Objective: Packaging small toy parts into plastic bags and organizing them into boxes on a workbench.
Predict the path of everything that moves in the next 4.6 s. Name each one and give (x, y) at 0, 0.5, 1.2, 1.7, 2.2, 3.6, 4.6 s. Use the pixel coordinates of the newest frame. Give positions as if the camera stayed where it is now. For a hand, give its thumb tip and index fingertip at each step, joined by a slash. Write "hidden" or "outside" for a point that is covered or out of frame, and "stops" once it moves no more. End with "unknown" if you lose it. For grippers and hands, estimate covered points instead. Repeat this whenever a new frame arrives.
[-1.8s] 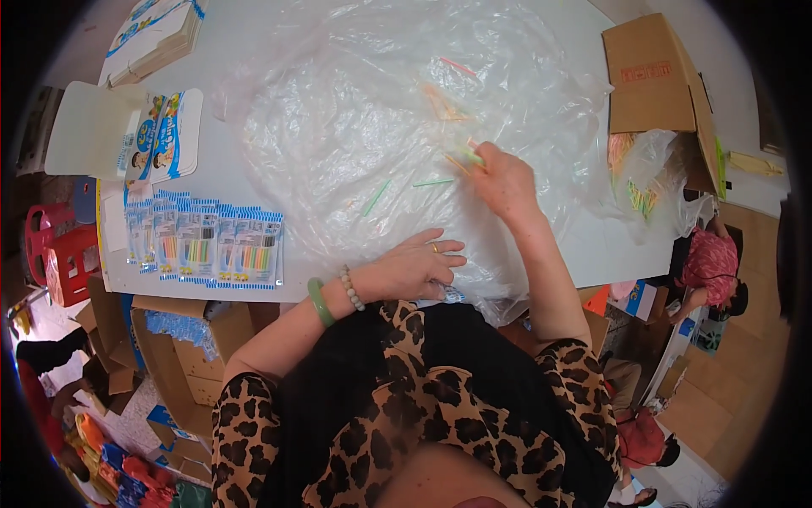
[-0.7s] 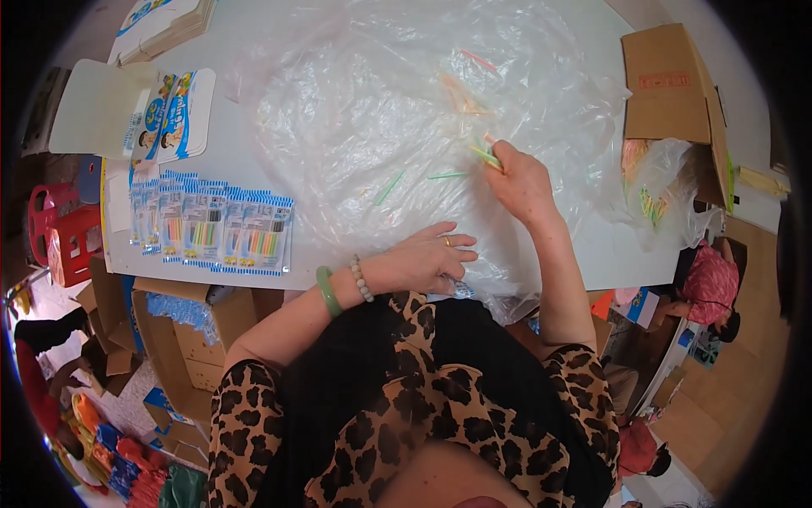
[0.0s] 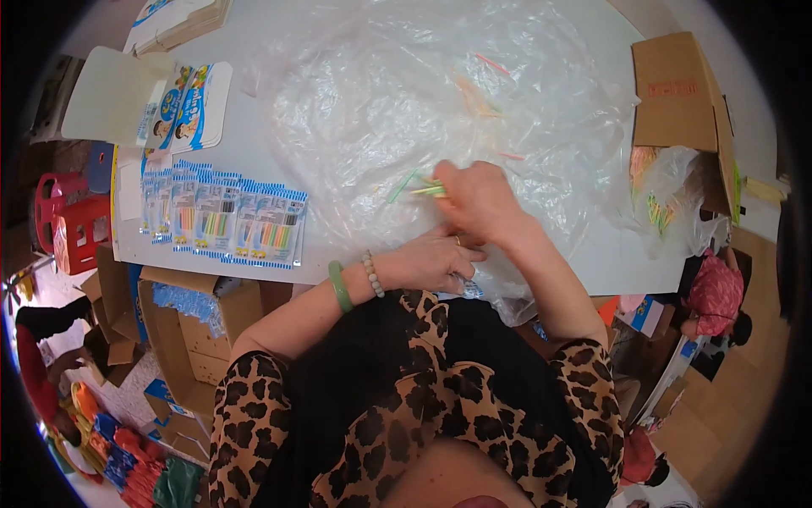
bunch of thin colorful sticks: (430, 190) (390, 196) (424, 166) (468, 131) hidden (485, 83) (493, 163)
small clear pouch with blue striped edges: (467, 290) (467, 287) (458, 283) (452, 280) (443, 215) (442, 175) (439, 156)
left hand: (458, 293)/(450, 285) (461, 288)/(452, 276) (485, 260)/(492, 243) (457, 278)/(464, 263) (445, 211)/(455, 199) (443, 167)/(438, 164) (452, 150)/(461, 115)
right hand: (450, 192)/(454, 182) (422, 197)/(416, 190) (435, 169)/(435, 161) (451, 153)/(453, 143) (417, 208)/(414, 196) (488, 88)/(493, 90) (485, 168)/(490, 164)

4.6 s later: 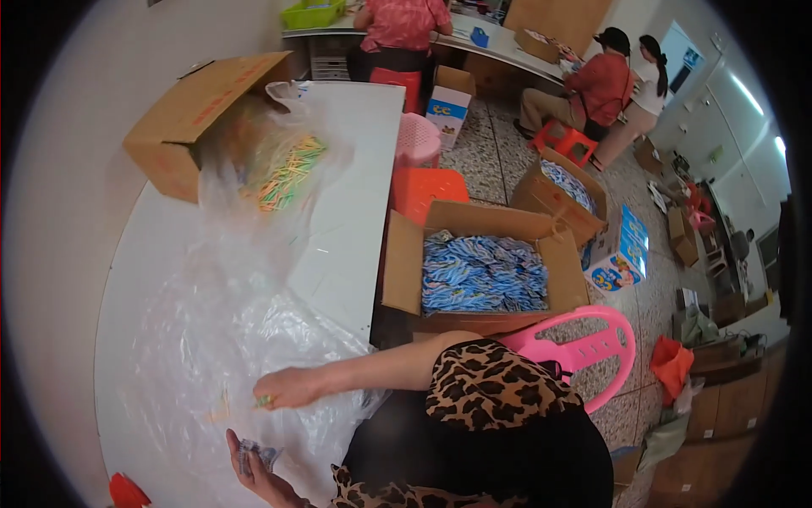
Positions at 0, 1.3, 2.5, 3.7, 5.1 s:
bunch of thin colorful sticks: (264, 400) hidden hidden hidden (262, 477)
small clear pouch with blue striped edges: (259, 456) (261, 461) (283, 466) (275, 470) (303, 478)
left hand: (252, 453)/(231, 436) (250, 462)/(238, 453) (270, 465)/(268, 459) (262, 469)/(261, 462) (296, 475)/(295, 472)
right hand: (268, 410)/(266, 399) (273, 450)/(274, 444) (279, 445)/(282, 439) (292, 456)/(292, 450) (251, 479)/(256, 474)

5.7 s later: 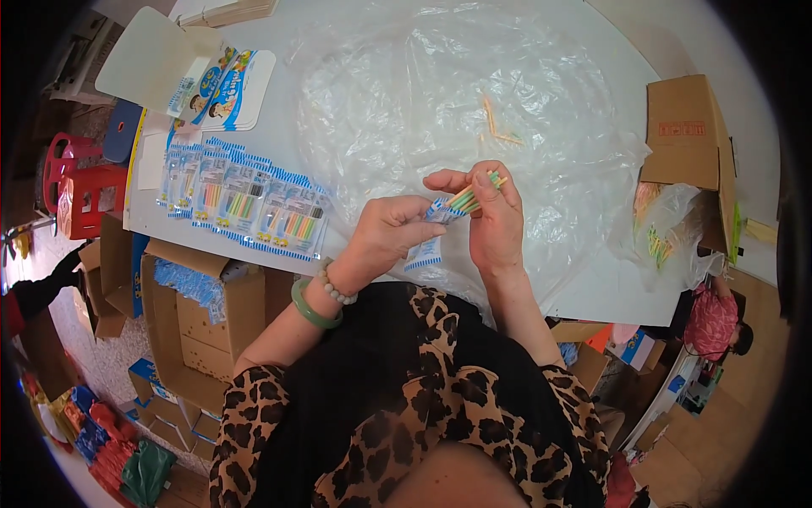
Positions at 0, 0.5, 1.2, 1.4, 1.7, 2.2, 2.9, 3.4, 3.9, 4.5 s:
bunch of thin colorful sticks: (475, 192) (473, 197) (482, 185) (460, 189) (461, 180) (461, 187) (449, 192) hidden hidden hidden
small clear pouch with blue striped edges: (429, 234) (447, 222) (448, 220) (432, 222) (419, 228) (425, 214) (440, 198) (425, 213) (245, 192) hidden
left hand: (438, 233)/(440, 226) (451, 211)/(449, 204) (449, 216)/(444, 214) (432, 225)/(422, 221) (422, 223)/(416, 222) (427, 207)/(435, 196) (416, 202)/(432, 179) (422, 209)/(419, 210) (279, 183)/(261, 157) (289, 234)/(273, 205)
right hand: (481, 172)/(469, 182) (480, 166)/(464, 180) (484, 163)/(476, 170) (476, 158)/(465, 164) (467, 153)/(457, 161) (442, 187)/(433, 173) (465, 204)/(461, 196) (433, 217)/(431, 217) (384, 263)/(371, 259) (411, 262)/(399, 250)

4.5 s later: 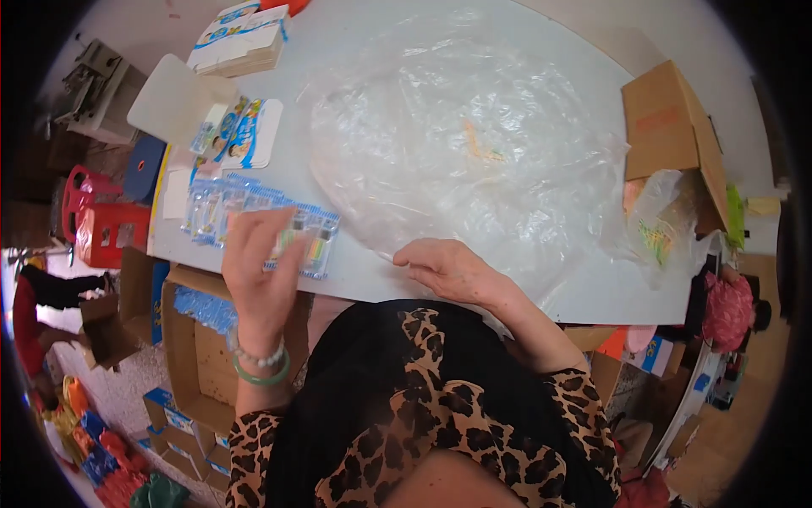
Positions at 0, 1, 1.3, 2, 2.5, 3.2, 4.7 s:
stack of filled blue-edged pouches: (304, 240) (304, 240) (304, 240) (307, 215) (310, 220) (312, 224) (320, 232)
left hand: (303, 236)/(290, 212) outside outside (265, 217)/(240, 213) (287, 222)/(261, 213) (287, 230)/(261, 202) (309, 261)/(290, 236)
right hand: (413, 273)/(402, 264) (420, 230)/(408, 223) (376, 273)/(370, 259) (321, 226)/(340, 227) (320, 235)/(346, 222) (323, 240)/(346, 218) (328, 247)/(333, 195)

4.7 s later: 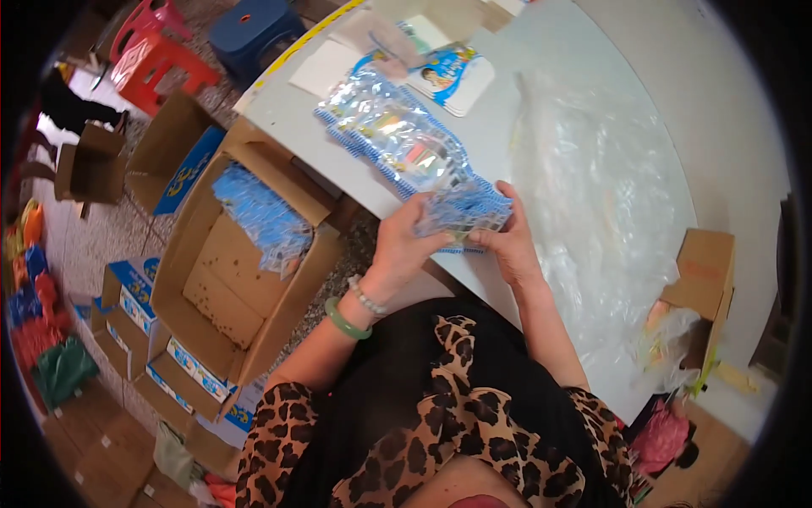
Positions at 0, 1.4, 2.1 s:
stack of filled blue-edged pouches: (464, 212) (481, 245) (423, 265)
left hand: (451, 237)/(441, 200) (471, 276)/(475, 225) (415, 297)/(416, 254)
right hand: (473, 233)/(493, 187) (490, 272)/(496, 227) (431, 291)/(430, 250)

